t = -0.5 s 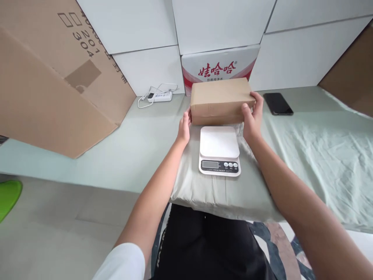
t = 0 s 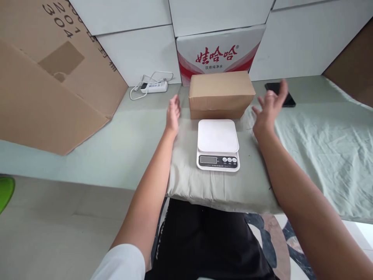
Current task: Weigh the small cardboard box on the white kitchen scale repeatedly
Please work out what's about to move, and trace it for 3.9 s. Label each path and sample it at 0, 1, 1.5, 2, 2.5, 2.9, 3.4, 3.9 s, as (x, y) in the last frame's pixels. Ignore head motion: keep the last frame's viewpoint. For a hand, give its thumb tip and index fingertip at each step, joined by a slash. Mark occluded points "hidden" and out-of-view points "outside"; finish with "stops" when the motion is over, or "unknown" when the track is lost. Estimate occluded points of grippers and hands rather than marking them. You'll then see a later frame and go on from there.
small brown cardboard box: (221, 95) (224, 88) (226, 116) (226, 119) (225, 119) (226, 119) (236, 89) (221, 96)
left hand: (167, 96)/(178, 94) (187, 104)/(191, 94) (183, 142)/(186, 124) (182, 141)/(183, 123) (178, 138)/(180, 123) (175, 137)/(177, 122) (176, 112)/(186, 102) (188, 100)/(193, 100)

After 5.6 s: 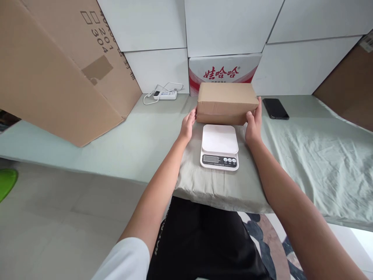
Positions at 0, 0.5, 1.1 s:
small brown cardboard box: (227, 103) (234, 120) (232, 125)
right hand: (247, 112)/(252, 96) (259, 145)/(277, 118) (258, 142)/(270, 120)

